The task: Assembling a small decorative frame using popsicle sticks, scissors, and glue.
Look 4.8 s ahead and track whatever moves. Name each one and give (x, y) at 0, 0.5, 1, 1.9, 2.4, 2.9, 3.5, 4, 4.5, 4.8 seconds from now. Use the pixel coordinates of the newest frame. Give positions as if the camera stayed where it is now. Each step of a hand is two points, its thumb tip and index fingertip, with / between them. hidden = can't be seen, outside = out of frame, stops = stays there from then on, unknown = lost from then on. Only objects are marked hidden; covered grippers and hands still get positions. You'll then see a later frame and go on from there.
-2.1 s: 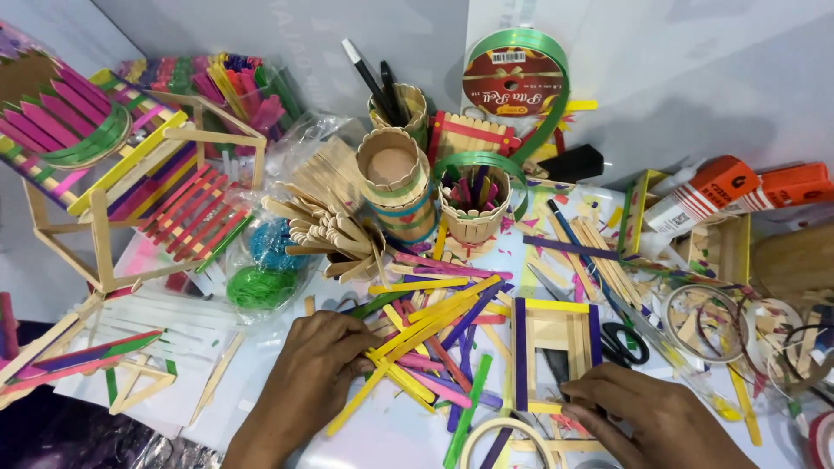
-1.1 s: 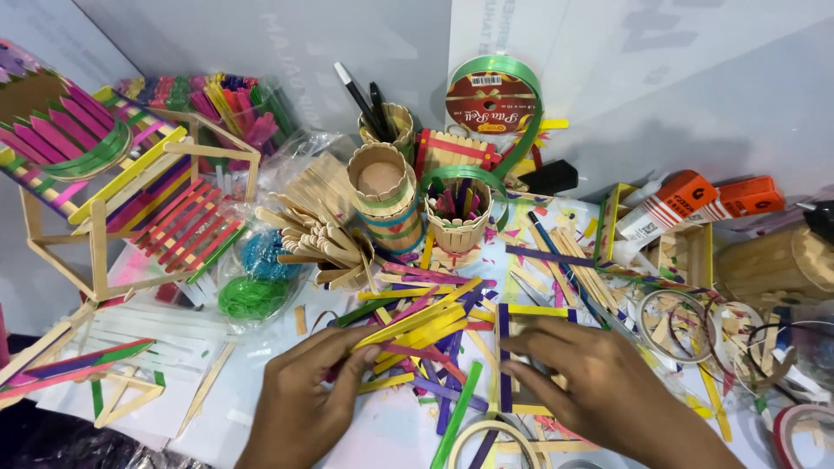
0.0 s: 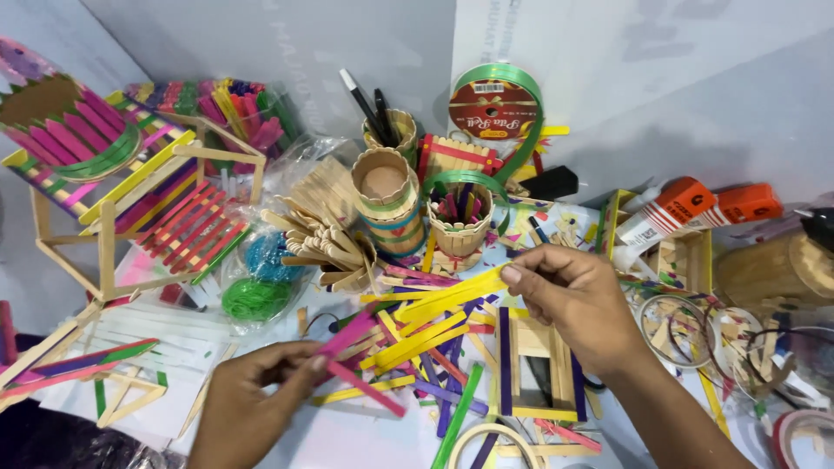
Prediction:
yellow popsicle stick: (453, 294) (487, 266) (561, 289) (556, 268) (525, 253) (532, 255) (567, 300) (571, 307) stops
black-handled scissors: (586, 344) (586, 344) (586, 344) (586, 344) (591, 344) (618, 326) (604, 363) stops
pink popsicle sticks: (344, 340) (318, 348) (309, 358) stops
left hand: (323, 364)/(328, 349) (296, 343)/(291, 334) (561, 295)/(548, 248) (561, 276)/(581, 283) (530, 263)/(546, 263) (528, 260)/(552, 270) (563, 304)/(579, 322) (567, 313)/(578, 331) (570, 315)/(573, 343) (574, 313)/(588, 334)
right hand: (507, 272)/(505, 283) (552, 270)/(540, 260) (625, 290)/(603, 279) (618, 356)/(598, 329) (593, 368)/(586, 338) (628, 359)/(621, 307) (598, 392)/(586, 336) (595, 394)/(586, 336) (596, 398)/(590, 338) (599, 393)/(594, 338)

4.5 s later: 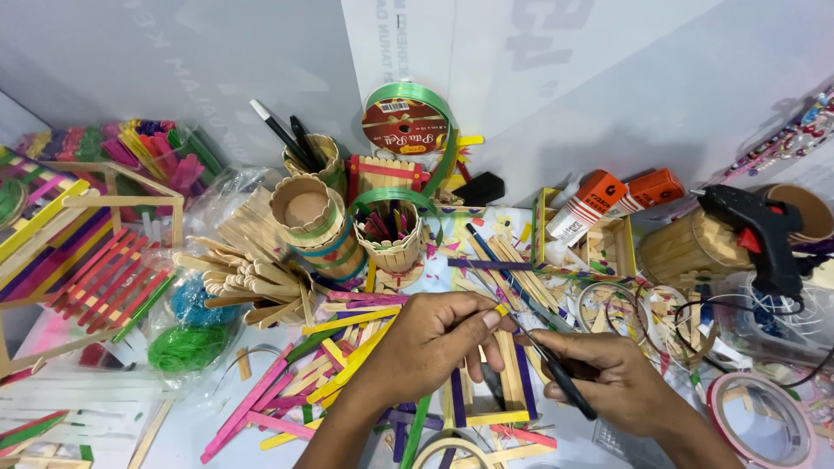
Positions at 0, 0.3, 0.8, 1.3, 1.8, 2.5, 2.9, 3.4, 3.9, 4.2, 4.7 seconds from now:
purple and yellow popsicle stick frame: (491, 378) (491, 378) (491, 378) (491, 378) (491, 378) (486, 361) (499, 351) (500, 341) (503, 334) (503, 332) (510, 331)
yellow popsicle stick: (500, 310) (501, 313) (481, 282) (519, 296) (528, 287) (517, 314) (535, 306) stops
black-handled scissors: (547, 361) (549, 357) (559, 336) (582, 360) stops
left hand: (496, 318)/(503, 345) (499, 316)/(518, 333) (480, 289)/(496, 277) (467, 277)/(464, 272) (460, 284)/(446, 283) (478, 317)/(463, 303) (491, 302)/(488, 277) (492, 299)/(499, 270) (486, 287)/(496, 255) (486, 286)/(501, 258) (486, 291)/(504, 262)
right hand: (546, 393)/(533, 335) (547, 388)/(535, 335) (575, 365)/(556, 326) (574, 321)/(563, 286) (567, 317)/(568, 286) (550, 335)/(546, 304) (569, 330)/(565, 301) (566, 335)/(564, 306) (565, 336)/(564, 305) (567, 335)/(567, 305) (571, 334)/(574, 305)

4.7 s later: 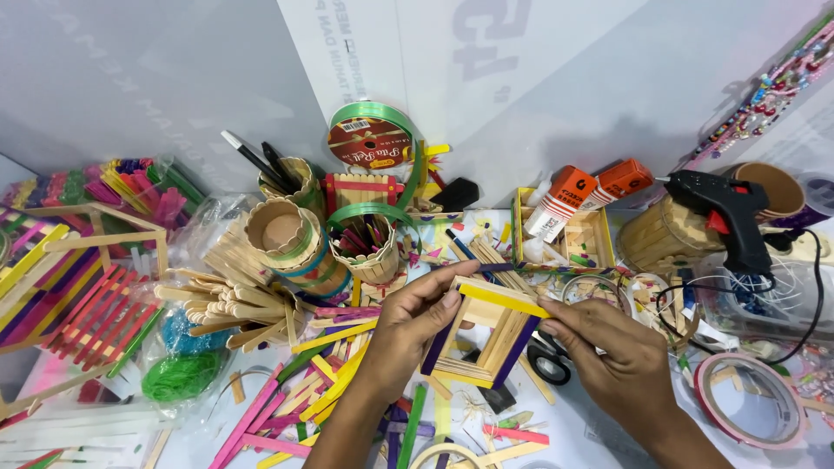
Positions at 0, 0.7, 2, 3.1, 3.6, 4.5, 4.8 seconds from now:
purple and yellow popsicle stick frame: (482, 334) (482, 335) (484, 337) (518, 335) (523, 338) (533, 332) (537, 330)
yellow popsicle stick: (506, 302) (504, 303) (507, 303) (539, 330) (540, 338) (549, 338) (551, 339)
left hand: (458, 297)/(475, 266) (455, 292)/(477, 266) (456, 290)/(480, 270) (469, 318)/(494, 291) (473, 327)/(497, 303) (485, 330)/(497, 297) (484, 333)/(492, 298)
right hand: (547, 331)/(546, 302) (549, 333)/(547, 305) (552, 328)/(549, 299) (570, 337)/(562, 291) (567, 344)/(560, 299) (577, 343)/(570, 308) (576, 346)/(573, 309)

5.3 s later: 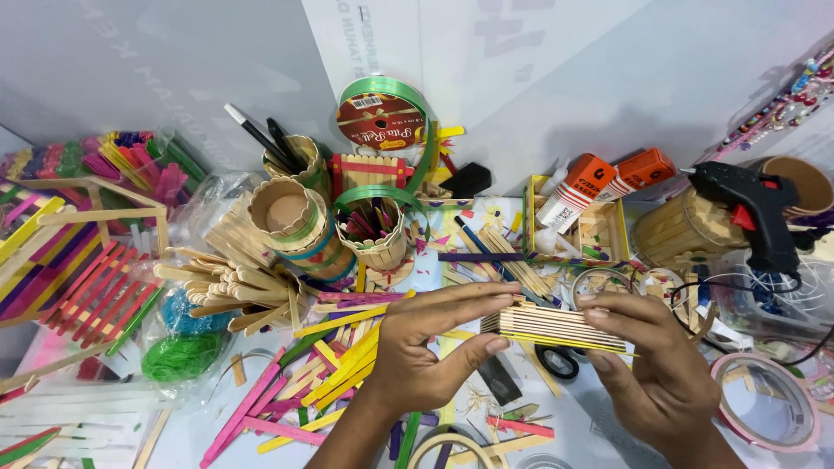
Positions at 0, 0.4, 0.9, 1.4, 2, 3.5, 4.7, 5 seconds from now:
purple and yellow popsicle stick frame: (556, 327) (562, 332) (556, 340) (549, 338) (549, 333) (492, 323) (496, 312) (493, 309)
yellow popsicle stick: (563, 343) (568, 352) (561, 362) (556, 358) (558, 346) (492, 267) (486, 256) (483, 254)
small white glue bottle: (547, 241) (547, 241) (547, 241) (547, 241) (547, 241) (547, 241) (614, 234) (576, 259)
left hand: (508, 340)/(511, 300) (511, 345)/(515, 306) (497, 350)/(502, 318) (495, 346)/(496, 318) (500, 358)/(499, 314) (437, 283)/(436, 281) (431, 277)/(433, 274) (429, 277)/(433, 275)
right hand: (594, 354)/(594, 317) (602, 363)/(607, 326) (604, 372)/(603, 333) (593, 365)/(587, 326) (591, 350)/(575, 312) (579, 260)/(580, 248) (639, 197)/(618, 187) (589, 272)/(571, 221)

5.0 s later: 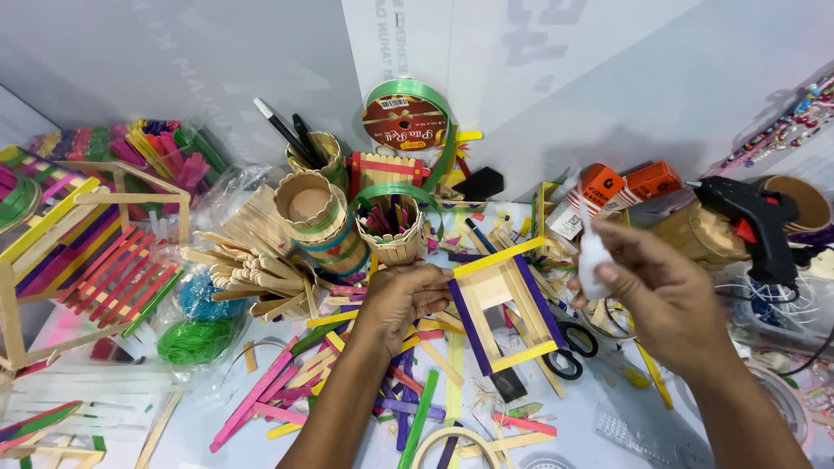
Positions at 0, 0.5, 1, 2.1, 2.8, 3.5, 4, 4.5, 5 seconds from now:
purple and yellow popsicle stick frame: (506, 310) (504, 310) (504, 310) (505, 311) (508, 310) (509, 314) (510, 316) (523, 326) (534, 333)
yellow popsicle stick: (498, 257) (497, 257) (500, 258) (501, 259) (501, 259) (503, 262) (505, 261) (524, 269) (543, 283)
small white glue bottle: (594, 262) (565, 291) (547, 286) (541, 287) (558, 280) (608, 236) (564, 243) stops
left hand: (445, 276)/(448, 275) (445, 275)/(449, 273) (448, 275)/(450, 274) (449, 276)/(452, 276) (449, 275)/(452, 275) (453, 278)/(451, 279) (455, 280)/(454, 279) (468, 284)/(464, 287) (487, 294)/(483, 285)
right hand: (604, 277)/(587, 227) (568, 310)/(558, 279) (554, 295)/(541, 275) (557, 287)/(537, 276) (563, 291)/(555, 271) (597, 243)/(609, 221) (563, 255)/(573, 237) (578, 285)/(571, 271) (569, 279)/(555, 260)

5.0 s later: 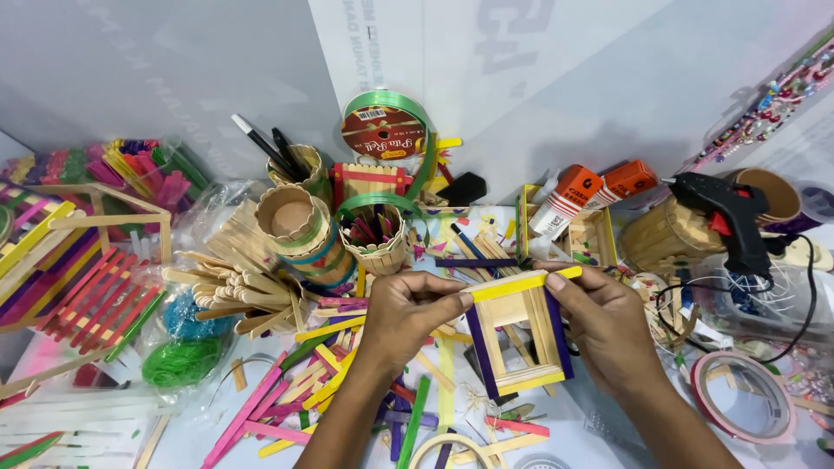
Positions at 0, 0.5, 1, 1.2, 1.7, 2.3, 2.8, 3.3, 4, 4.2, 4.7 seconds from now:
purple and yellow popsicle stick frame: (519, 335) (525, 332) (526, 336) (514, 347) (504, 380) (507, 371) (502, 366) (499, 373) (501, 375) (503, 370) (504, 380)
yellow popsicle stick: (525, 284) (527, 284) (520, 292) (503, 306) (478, 336) (470, 325) (470, 321) (463, 328) (460, 337) (456, 331) (453, 335)
left hand: (470, 298)/(467, 289) (472, 302)/(470, 291) (469, 305)/(473, 300) (480, 306)/(483, 290) (492, 318)/(502, 299) (481, 307)/(487, 292) (480, 302)/(480, 290) (474, 305)/(472, 304) (467, 314)/(473, 312) (463, 308)/(467, 302) (456, 313)/(465, 306)
right hand: (550, 280)/(537, 261) (551, 280)/(540, 262) (544, 282)/(534, 286) (528, 296)/(515, 285) (498, 319)/(504, 321) (506, 335)/(495, 305) (502, 328)/(493, 301) (498, 335)/(485, 309) (497, 332)/(492, 330) (562, 277)/(549, 311) (546, 253)/(553, 238)

